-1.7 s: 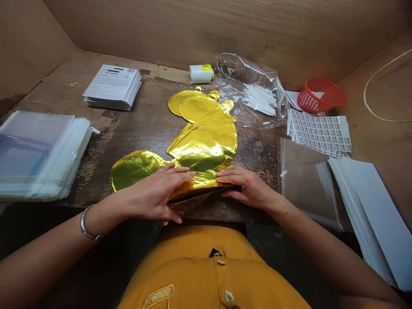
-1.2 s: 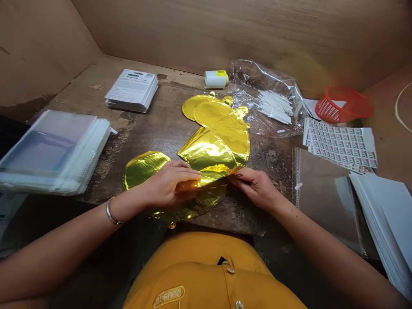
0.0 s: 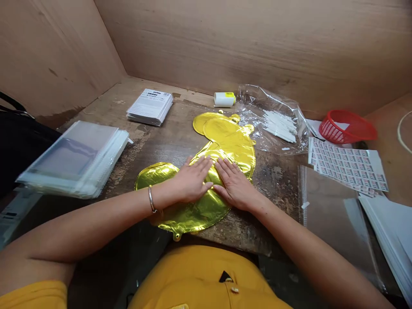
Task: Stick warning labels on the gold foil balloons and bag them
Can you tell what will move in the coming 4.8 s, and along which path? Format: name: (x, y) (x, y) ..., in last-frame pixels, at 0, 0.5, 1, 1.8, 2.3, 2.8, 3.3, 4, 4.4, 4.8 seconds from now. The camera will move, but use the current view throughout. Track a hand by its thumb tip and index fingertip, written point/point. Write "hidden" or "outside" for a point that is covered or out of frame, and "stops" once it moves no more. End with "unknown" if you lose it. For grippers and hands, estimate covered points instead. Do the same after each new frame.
gold foil balloon: (209, 176) (210, 177) (216, 178) (217, 194) (217, 189) (218, 187) (219, 184) (219, 195) (222, 190) (221, 187)
left hand: (211, 179)/(210, 159) (206, 170)/(215, 153) (208, 179)/(214, 165) (203, 205)/(204, 206) (201, 190)/(201, 186) (208, 199)/(219, 198) (223, 214)/(225, 204) (209, 203)/(218, 198) (212, 188)/(209, 189) (210, 184)/(212, 181)
right hand: (211, 186)/(214, 163) (209, 187)/(214, 163) (231, 189)/(222, 179) (235, 235)/(226, 207) (232, 194)/(235, 202) (231, 191)/(234, 195) (232, 200)/(225, 200) (238, 210)/(223, 201) (236, 194)/(235, 200) (235, 191)/(234, 194)

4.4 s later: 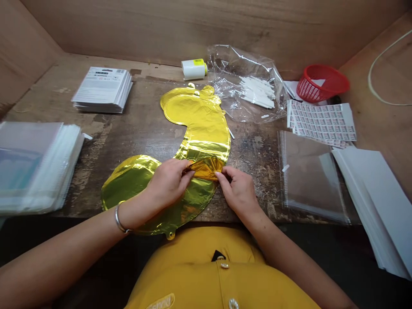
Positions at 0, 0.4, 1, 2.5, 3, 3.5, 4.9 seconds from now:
gold foil balloon: (203, 172) (202, 169) (202, 169) hidden hidden outside outside
white printed packaging card: (377, 202) (377, 202) (377, 202) (377, 202) (377, 202) (377, 202) (411, 219)
left hand: (193, 171)/(190, 173) (190, 168)/(192, 165) (193, 175)/(201, 165) (215, 119)/(215, 120) (127, 95)/(118, 89) unknown
right hand: (218, 173)/(218, 179) (217, 170)/(216, 173) (214, 175)/(205, 167) unknown

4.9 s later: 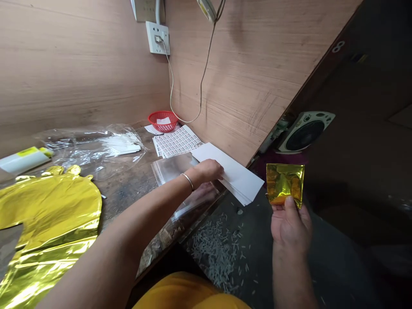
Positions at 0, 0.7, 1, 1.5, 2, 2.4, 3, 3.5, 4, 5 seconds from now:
gold foil balloon: (285, 184) (223, 177) (185, 180) (162, 195) (188, 170) (179, 185) (171, 199) (169, 200) (168, 201) (181, 200)
white printed packaging card: (230, 172) (190, 226) (161, 224) (142, 224) (136, 223) (137, 233) (135, 233) (128, 235) (133, 231) (134, 222)
left hand: (223, 178)/(223, 173) (172, 217)/(173, 219) (157, 225)/(160, 225) (144, 216)/(150, 212) (136, 219)/(144, 206) (137, 220)/(144, 210) (145, 221)/(144, 199) (138, 221)/(140, 219) (142, 230)/(153, 214) (142, 224)/(154, 216)
right hand: (288, 194)/(285, 191) (227, 189)/(220, 183) (192, 188)/(191, 182) (172, 198)/(171, 195) (192, 179)/(194, 175) (185, 191)/(184, 184) (174, 206)/(173, 202) (172, 208)/(170, 203) (174, 206)/(173, 201) (190, 213)/(181, 213)

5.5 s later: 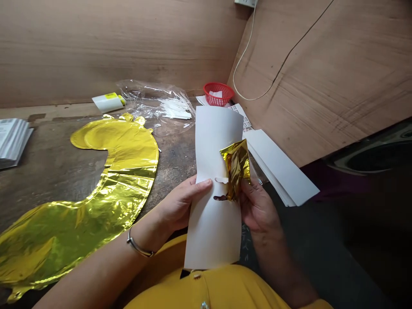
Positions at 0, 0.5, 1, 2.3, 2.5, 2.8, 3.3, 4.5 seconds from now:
gold foil balloon: (236, 168) (228, 220) (202, 223) (223, 184) (246, 164) (249, 162) (265, 159) (201, 199)
white printed packaging card: (216, 187) (220, 174) (224, 181) (216, 193) (210, 189) (208, 191) (241, 238) (195, 203)
left hand: (215, 180)/(224, 180) (214, 180)/(216, 180) (215, 192)/(218, 202) (212, 197)/(211, 193) (203, 190)/(206, 187) (199, 194)/(206, 188) (195, 205)/(206, 195) (176, 196)/(186, 186)
right hand: (242, 176)/(235, 172) (255, 214)/(243, 206) (230, 206)/(218, 208) (235, 191)/(228, 194) (250, 180)/(243, 176) (252, 178)/(244, 169) (254, 172)/(240, 170) (223, 194)/(214, 191)

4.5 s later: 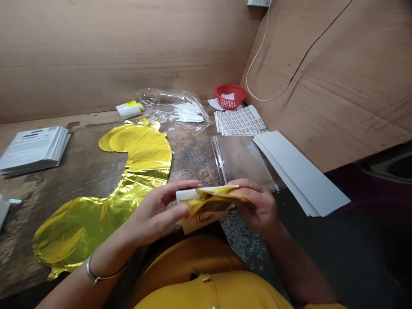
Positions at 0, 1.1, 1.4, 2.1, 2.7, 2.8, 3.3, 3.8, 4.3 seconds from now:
gold foil balloon: (212, 203) (224, 180) (223, 196) (228, 184) (206, 182) (203, 184) (183, 179) (179, 173) (204, 192)
white printed packaging card: (206, 206) (204, 230) (201, 227) (215, 223) (212, 231) (211, 230) (202, 222) (197, 213) (184, 187)
left hand: (188, 198)/(197, 188) (193, 187)/(192, 196) (191, 187)/(192, 190) (177, 213)/(182, 213) (172, 222)/(196, 196) (176, 226)/(195, 201) (189, 242)/(196, 202) (177, 207)/(188, 194) (176, 184)/(182, 173)
right hand: (235, 199)/(226, 195) (232, 192)/(223, 193) (229, 204)/(220, 204) (232, 197)/(229, 195) (216, 193)/(212, 193) (214, 191)/(210, 191) (190, 185)/(191, 187) (188, 177)/(189, 177) (211, 194)/(217, 205)

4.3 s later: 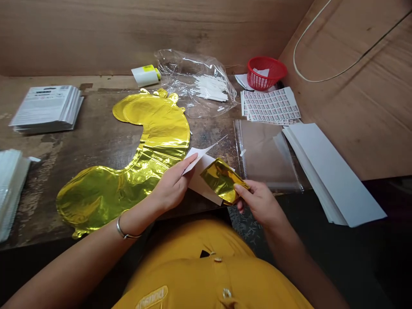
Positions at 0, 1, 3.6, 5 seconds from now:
white printed packaging card: (203, 172) (210, 178) (164, 150) (199, 173)
clear plastic bag: hidden hidden (81, 201) (153, 154)
left hand: (195, 168)/(200, 156) (206, 185)/(206, 166) (58, 173)/(65, 178) (166, 171)/(175, 153)
right hand: (233, 184)/(235, 196) (220, 186)/(218, 189) (176, 154)/(182, 147) (204, 172)/(204, 168)

